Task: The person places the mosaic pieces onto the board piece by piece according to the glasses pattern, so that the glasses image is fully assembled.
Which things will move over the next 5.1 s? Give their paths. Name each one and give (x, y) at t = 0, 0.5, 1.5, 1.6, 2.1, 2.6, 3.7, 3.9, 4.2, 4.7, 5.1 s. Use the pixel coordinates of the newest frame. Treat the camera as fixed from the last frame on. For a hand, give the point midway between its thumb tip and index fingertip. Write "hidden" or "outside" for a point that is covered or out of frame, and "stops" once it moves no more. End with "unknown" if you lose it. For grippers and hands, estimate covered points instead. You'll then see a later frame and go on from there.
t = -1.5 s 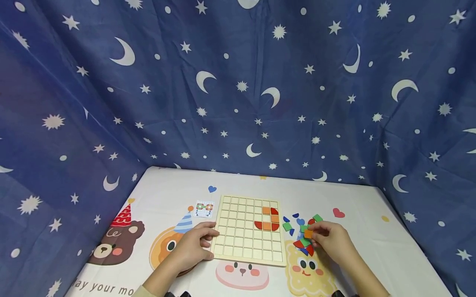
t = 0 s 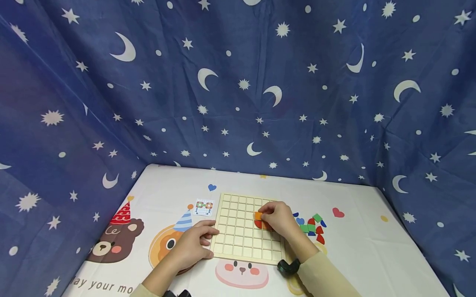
red quarter-circle tile: (312, 221) (312, 221) (312, 221) (312, 221) (312, 221) (313, 221) (295, 216) (285, 214) (272, 212) (260, 209) (258, 209)
right hand: (259, 214) (258, 216) (276, 214) (281, 215) (308, 221) (311, 222) (296, 215) (286, 213) (274, 211) (262, 207) (260, 207)

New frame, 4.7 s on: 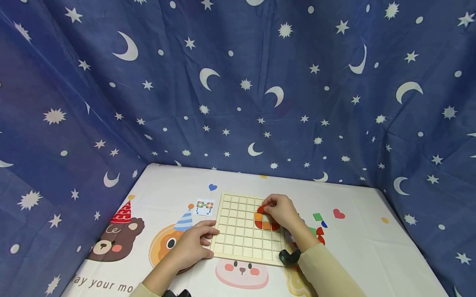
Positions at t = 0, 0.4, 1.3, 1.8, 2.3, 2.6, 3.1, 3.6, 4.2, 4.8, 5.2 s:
blue semicircle tile: (296, 215) (296, 215) (296, 215) (296, 215) (296, 215) (296, 215) (296, 215) (296, 215) (295, 214) (284, 227) (276, 235)
right hand: (263, 207) (260, 207) (261, 208) (276, 209) (293, 218) (295, 226) (298, 222) (296, 218) (292, 216) (281, 230) (274, 237)

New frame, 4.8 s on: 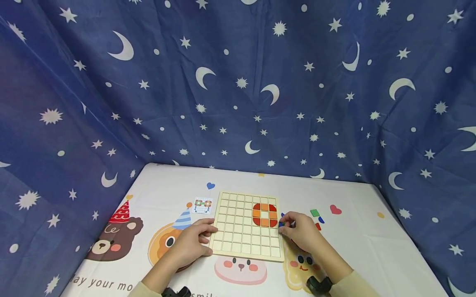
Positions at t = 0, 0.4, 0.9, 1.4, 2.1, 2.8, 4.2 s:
blue semicircle tile: (281, 224) (274, 232) stops
right hand: (279, 226) (271, 234) (273, 233) (273, 233) (286, 221) (285, 215) (287, 217)

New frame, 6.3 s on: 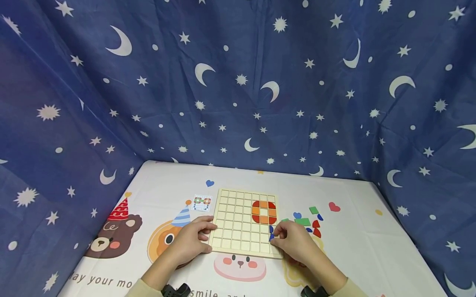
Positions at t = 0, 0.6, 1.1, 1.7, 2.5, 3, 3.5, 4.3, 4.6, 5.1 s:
blue semicircle tile: hidden hidden hidden hidden (308, 230) (308, 229) (300, 231) (271, 241) (265, 246) (266, 247)
right hand: (271, 239) (271, 239) (272, 239) (298, 233) (308, 232) (307, 230) (297, 233) (271, 242) (264, 246) (264, 247)

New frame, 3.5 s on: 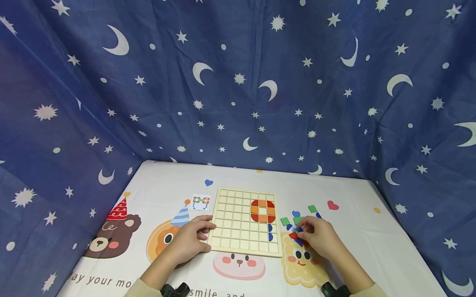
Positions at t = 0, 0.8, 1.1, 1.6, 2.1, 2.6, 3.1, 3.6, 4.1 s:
blue semicircle tile: (299, 229) (270, 240) (264, 245) stops
right hand: (296, 231) (270, 240) (263, 245) (263, 246) (263, 247) (263, 247) (263, 247) (268, 243) (286, 231)

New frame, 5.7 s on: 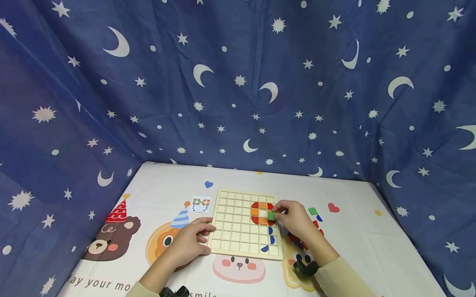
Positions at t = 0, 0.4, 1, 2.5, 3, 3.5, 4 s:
green square tile: (271, 216) (258, 212) (246, 211) stops
right hand: (273, 214) (259, 210) (247, 208) (257, 213) (272, 218) (290, 223) (299, 224)

